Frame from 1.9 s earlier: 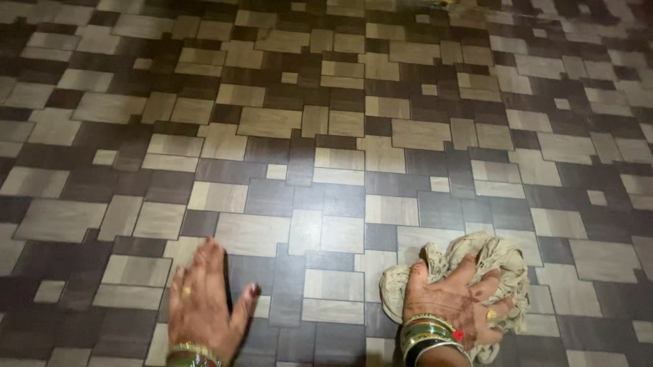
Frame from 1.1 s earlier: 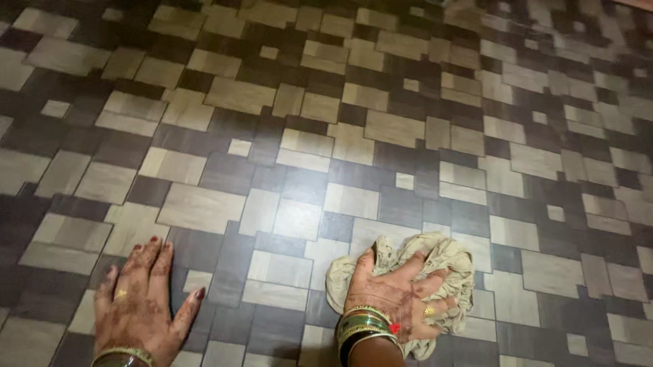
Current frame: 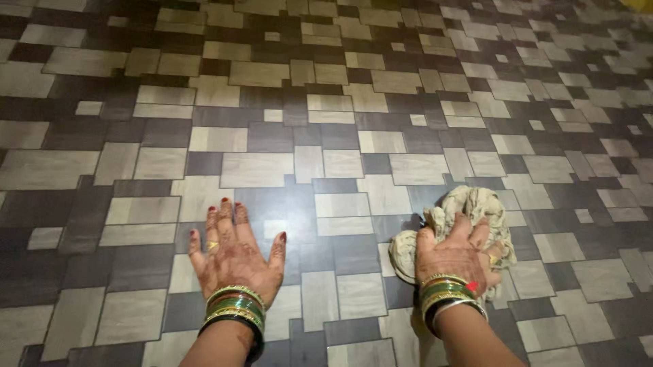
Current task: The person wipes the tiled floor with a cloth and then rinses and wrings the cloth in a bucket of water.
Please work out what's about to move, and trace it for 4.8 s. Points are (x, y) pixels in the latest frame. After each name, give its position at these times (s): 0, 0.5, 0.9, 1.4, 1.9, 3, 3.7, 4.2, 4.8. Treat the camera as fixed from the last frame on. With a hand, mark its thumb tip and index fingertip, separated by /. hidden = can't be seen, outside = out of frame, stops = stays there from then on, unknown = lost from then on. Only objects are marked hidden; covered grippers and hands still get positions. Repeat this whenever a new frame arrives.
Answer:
beige cleaning cloth: (459, 240) (448, 225) (410, 218) (299, 225) (211, 233) (214, 236) (180, 244) (141, 268) (225, 293)
left hand: (279, 235)/(237, 199) (137, 280)/(92, 241) (119, 287)/(72, 258) (112, 293)/(70, 262) (106, 292)/(63, 262) (207, 238)/(163, 211) (222, 265)/(206, 208) (190, 291)/(156, 233) (264, 311)/(237, 254)
right hand: (425, 231)/(464, 214) (414, 223)/(448, 202) (377, 239)/(399, 194) (266, 251)/(280, 192) (169, 272)/(185, 207) (311, 229)/(334, 197) (313, 230)/(335, 197) (316, 230)/(338, 199) (311, 232)/(333, 202)

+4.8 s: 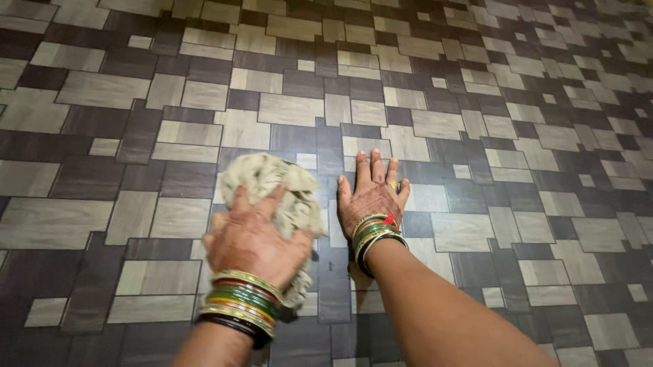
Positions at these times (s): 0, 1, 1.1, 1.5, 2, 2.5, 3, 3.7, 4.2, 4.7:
beige cleaning cloth: (269, 222) (246, 234) (217, 235) (128, 246) (30, 287) (43, 283) (56, 256) (219, 180) (152, 145) (50, 168)
left hand: (308, 237)/(280, 187) (281, 263)/(274, 207) (256, 261)/(245, 204) (176, 266)/(155, 208) (93, 296)/(53, 245) (103, 286)/(45, 229) (124, 258)/(81, 198) (258, 195)/(248, 144) (198, 153)/(168, 108) (102, 169)/(57, 127)
right hand: (344, 180)/(365, 154) (360, 182)/(370, 153) (363, 182)/(373, 152) (368, 179)/(377, 151) (366, 181)/(374, 153) (300, 183)/(314, 146) (276, 187)/(287, 152) (275, 191)/(285, 152) (279, 192)/(290, 157) (280, 193)/(292, 157)

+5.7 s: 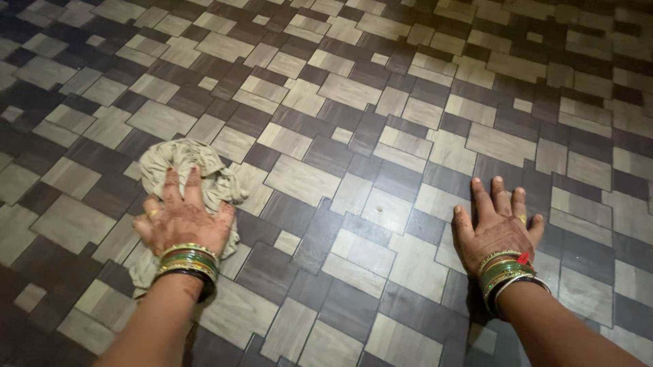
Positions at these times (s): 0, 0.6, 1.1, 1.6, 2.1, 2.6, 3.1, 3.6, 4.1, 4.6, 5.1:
beige cleaning cloth: (188, 206) (263, 235) (368, 237) (413, 265) (313, 269) (210, 245) (171, 224) (194, 181) (298, 147) (390, 165) (429, 190)
left hand: (228, 207)/(191, 169) (305, 235)/(273, 188) (411, 260)/(386, 198) (438, 313)/(436, 250) (341, 304)/(340, 239) (233, 277)/(230, 217) (204, 242)/(185, 193) (230, 186)/(208, 146) (329, 161)/(317, 118) (421, 190)/(416, 142) (456, 226)/(463, 168)
right hand: (460, 209)/(478, 179) (458, 207)/(476, 181) (462, 209)/(481, 181) (477, 219)/(496, 189) (479, 219)/(497, 188) (477, 218)/(494, 190) (472, 218)/(492, 188) (465, 212)/(485, 183) (470, 209)/(490, 178) (486, 210)/(512, 175) (515, 211)/(543, 176)

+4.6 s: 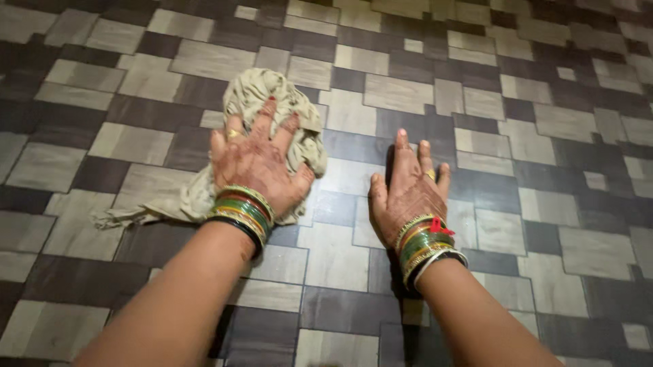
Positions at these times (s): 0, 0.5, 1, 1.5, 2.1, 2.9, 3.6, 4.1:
beige cleaning cloth: (265, 148) (311, 169) (311, 157) (284, 189) (322, 223) (326, 224) (466, 253) (478, 283)
left hand: (305, 170)/(291, 115) (345, 203)/(344, 137) (344, 188)/(341, 128) (325, 220)/(317, 153) (353, 215)/(339, 184) (213, 226)/(180, 193) (263, 240)/(236, 212) (289, 256)/(242, 223)
right hand: (377, 178)/(398, 135) (406, 173)/(426, 131) (407, 168)/(422, 123) (377, 182)/(386, 130) (369, 224)/(387, 179) (302, 254)/(308, 209) (443, 271)/(451, 231) (402, 301)/(455, 249)

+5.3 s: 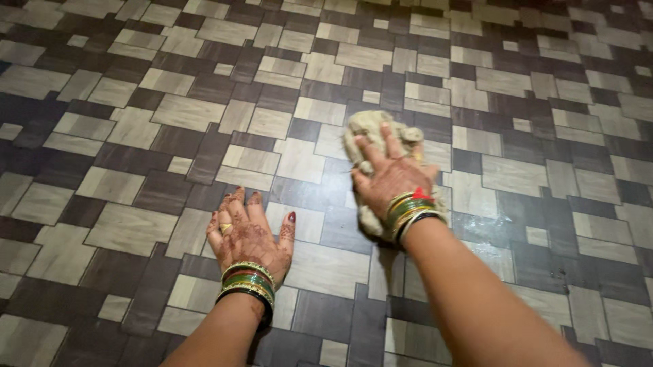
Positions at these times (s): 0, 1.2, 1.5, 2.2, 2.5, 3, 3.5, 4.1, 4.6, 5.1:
beige cleaning cloth: (392, 175) (557, 217) (564, 233) (498, 243) (452, 234) (373, 227) (329, 247) (407, 272) (502, 279) (558, 294)
left hand: (291, 215)/(251, 192) (299, 223)/(256, 194) (306, 221)/(264, 190) (307, 221)/(264, 194) (306, 223)/(263, 194) (288, 218)/(258, 194) (283, 216)/(253, 192) (286, 211)/(255, 189) (287, 209)/(257, 188) (289, 207)/(265, 185)
right hand: (350, 174)/(357, 135) (526, 202)/(560, 178) (533, 218)/(573, 199) (461, 219)/(496, 193) (416, 219)/(446, 184) (331, 231)/(351, 183) (296, 276)/(300, 215) (379, 300)/(380, 240) (474, 297)/(487, 248) (520, 301)/(547, 267)

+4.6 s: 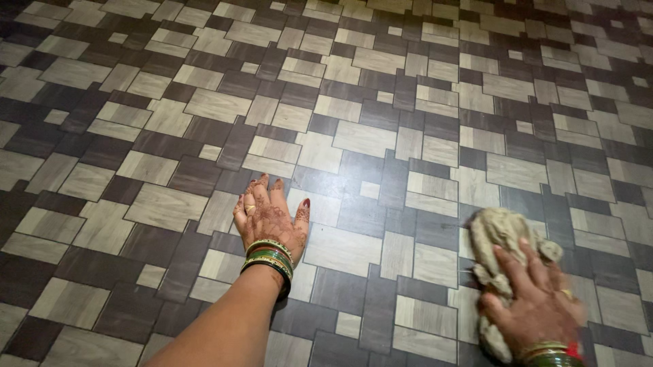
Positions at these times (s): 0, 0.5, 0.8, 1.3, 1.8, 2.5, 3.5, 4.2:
beige cleaning cloth: (515, 280) (571, 299) (525, 300) (440, 280) (352, 249) (269, 211) (330, 230) (238, 203)
left hand: (305, 203)/(276, 181) (307, 201)/(284, 178) (302, 201)/(287, 181) (293, 204)/(286, 184) (292, 213)/(283, 187) (230, 179)/(237, 160) (361, 244)/(357, 203) (263, 209)/(258, 178)
right hand: (486, 298)/(501, 249) (532, 305)/(560, 272) (489, 293)/(523, 268) (405, 276)/(433, 241) (311, 259)/(337, 210) (261, 216)/(271, 170) (403, 256)/(422, 229) (405, 259)/(423, 233)

